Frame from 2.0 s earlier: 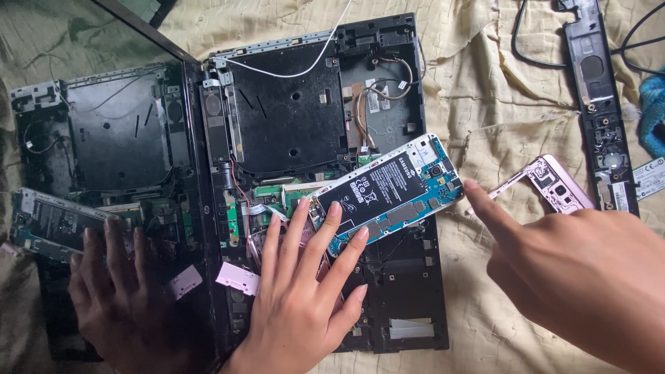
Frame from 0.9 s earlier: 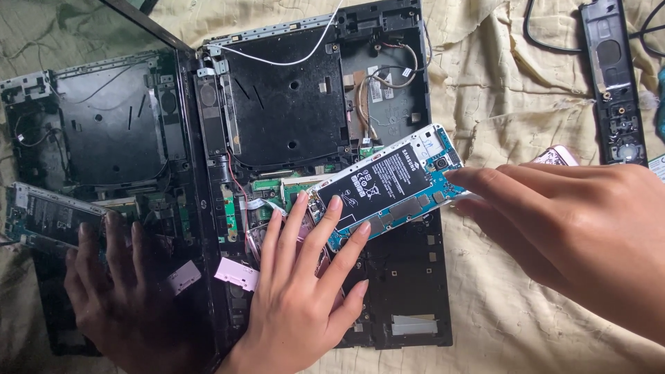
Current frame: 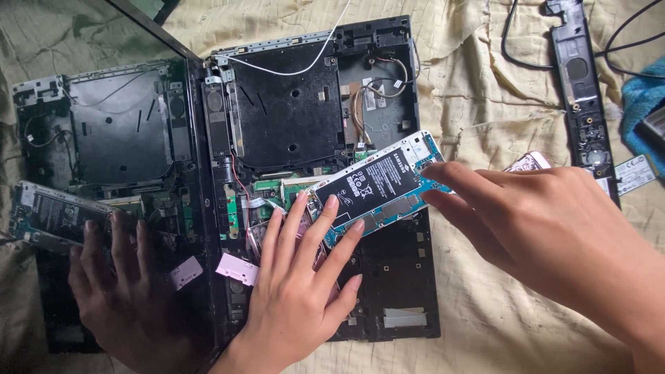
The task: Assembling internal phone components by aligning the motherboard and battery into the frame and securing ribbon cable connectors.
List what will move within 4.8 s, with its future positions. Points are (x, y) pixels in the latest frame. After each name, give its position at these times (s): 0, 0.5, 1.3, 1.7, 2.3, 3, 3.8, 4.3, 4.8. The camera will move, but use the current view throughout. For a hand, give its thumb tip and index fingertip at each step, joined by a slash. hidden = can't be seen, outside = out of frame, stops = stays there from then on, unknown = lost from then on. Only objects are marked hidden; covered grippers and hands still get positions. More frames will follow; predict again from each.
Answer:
right hand: (445, 200)/(442, 171) (447, 198)/(449, 174) (486, 200)/(458, 173) (473, 193)/(461, 176) (465, 197)/(452, 171) (464, 194)/(451, 168) (458, 179)/(466, 179) (478, 184)/(481, 175) (478, 186)/(449, 163)

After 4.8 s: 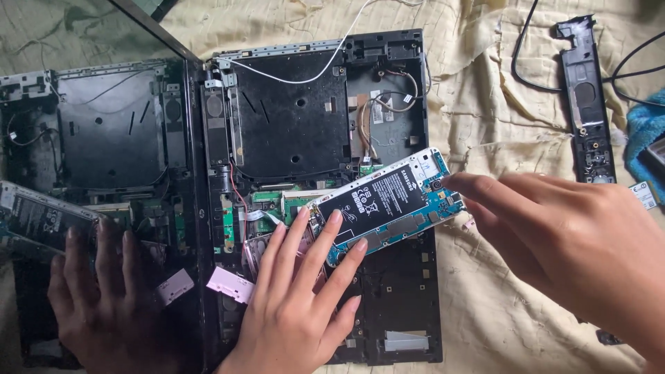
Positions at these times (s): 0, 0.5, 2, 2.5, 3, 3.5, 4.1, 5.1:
right hand: (482, 207)/(454, 183) (474, 208)/(465, 187) (481, 219)/(450, 178) (451, 243)/(421, 223) (432, 242)/(411, 226) (415, 240)/(399, 225) (412, 257)/(379, 225) (429, 254)/(401, 225)

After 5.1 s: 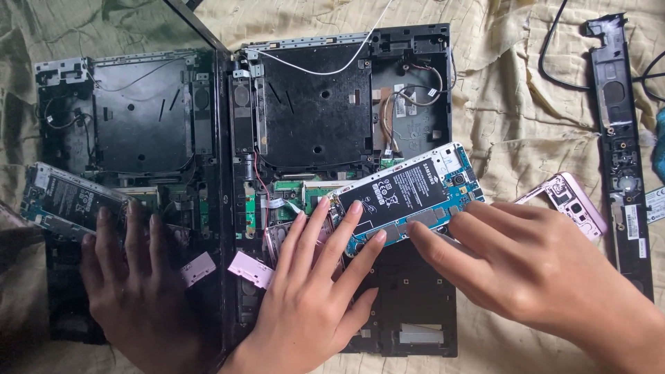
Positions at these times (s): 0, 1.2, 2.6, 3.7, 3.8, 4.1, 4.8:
right hand: (448, 249)/(421, 219) (446, 272)/(415, 240) (428, 259)/(396, 225) (428, 262)/(394, 227) (430, 266)/(394, 230) (421, 262)/(409, 235) (428, 262)/(397, 226)

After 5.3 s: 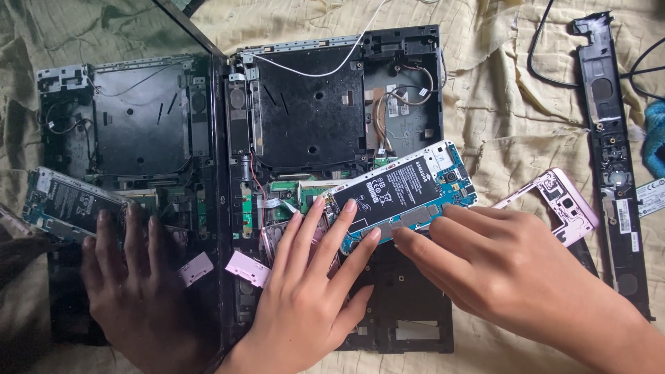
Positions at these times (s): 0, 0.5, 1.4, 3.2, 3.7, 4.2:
right hand: (424, 252)/(410, 230) (423, 262)/(386, 226) (419, 254)/(382, 224) unknown

